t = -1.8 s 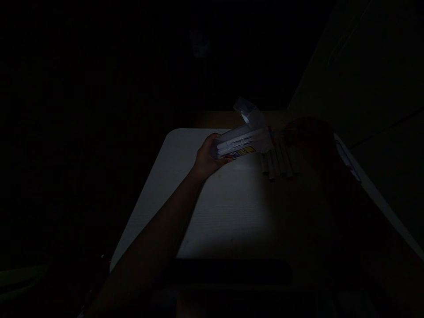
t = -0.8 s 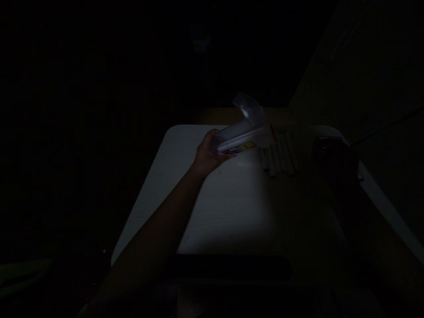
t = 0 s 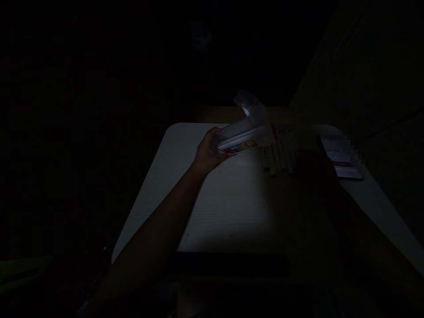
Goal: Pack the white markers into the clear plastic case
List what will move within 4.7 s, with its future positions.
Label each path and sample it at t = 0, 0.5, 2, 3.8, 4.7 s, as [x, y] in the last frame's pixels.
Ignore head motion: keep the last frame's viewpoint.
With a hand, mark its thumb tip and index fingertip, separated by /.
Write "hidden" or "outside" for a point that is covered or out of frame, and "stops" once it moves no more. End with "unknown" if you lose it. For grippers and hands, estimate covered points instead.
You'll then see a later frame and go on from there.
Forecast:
white marker: hidden hidden [248, 137] [300, 144] [297, 146]
right hand: [300, 158]/[296, 152] [298, 145]/[293, 138] [272, 134]/[264, 126] [309, 150]/[303, 137] [294, 159]/[289, 149]

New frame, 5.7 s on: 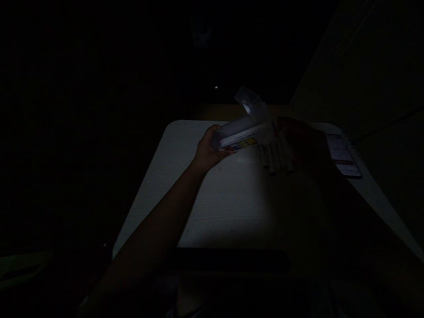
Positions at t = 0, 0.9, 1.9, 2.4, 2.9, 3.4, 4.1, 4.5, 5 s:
white marker: hidden [250, 136] [261, 136] [274, 139] [286, 142] [297, 144] [293, 144] hidden hidden
right hand: [286, 131]/[275, 121] [276, 134]/[265, 129] [283, 134]/[281, 131] unknown

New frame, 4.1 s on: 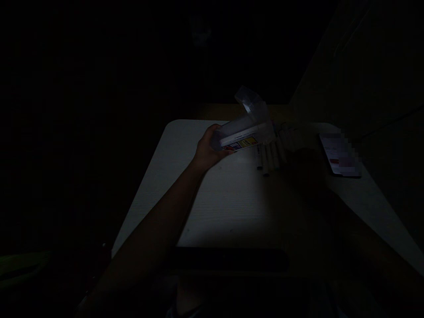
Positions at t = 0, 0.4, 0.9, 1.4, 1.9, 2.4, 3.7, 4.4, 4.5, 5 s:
white marker: hidden hidden [246, 134] [246, 136] [246, 135] [248, 135] hidden [296, 143] stops
right hand: [284, 161]/[286, 152] [289, 126]/[278, 120] [270, 126]/[265, 116] [272, 133]/[264, 125] [271, 135]/[263, 125] [272, 131]/[263, 125] unknown

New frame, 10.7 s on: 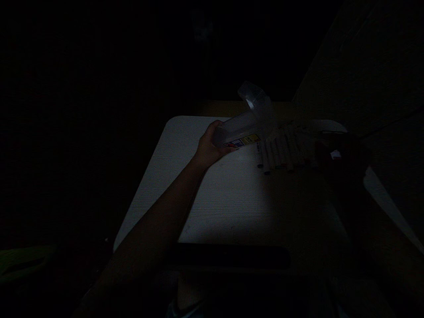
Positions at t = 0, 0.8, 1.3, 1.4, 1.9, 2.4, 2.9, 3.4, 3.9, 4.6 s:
clear plastic marker case: [246, 127] [246, 127] [246, 127] [246, 127] [246, 127] [245, 126] [244, 125] [240, 123] stops
right hand: [317, 145]/[318, 136] [292, 164]/[293, 149] [293, 163]/[293, 150] [293, 164]/[292, 151] [295, 160]/[292, 148] [276, 137]/[272, 129] [271, 129]/[268, 131] [265, 126]/[259, 128] [289, 141]/[288, 125] [286, 151]/[286, 141]

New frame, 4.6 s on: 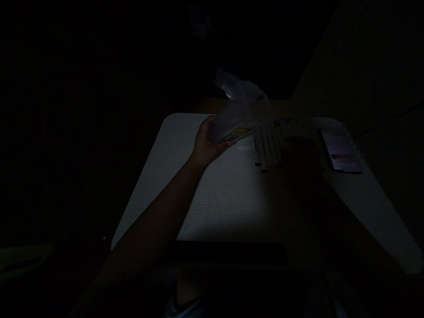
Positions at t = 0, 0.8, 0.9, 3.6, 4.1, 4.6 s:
bunch of white markers: [290, 135] [291, 135] [290, 135] hidden hidden [247, 130]

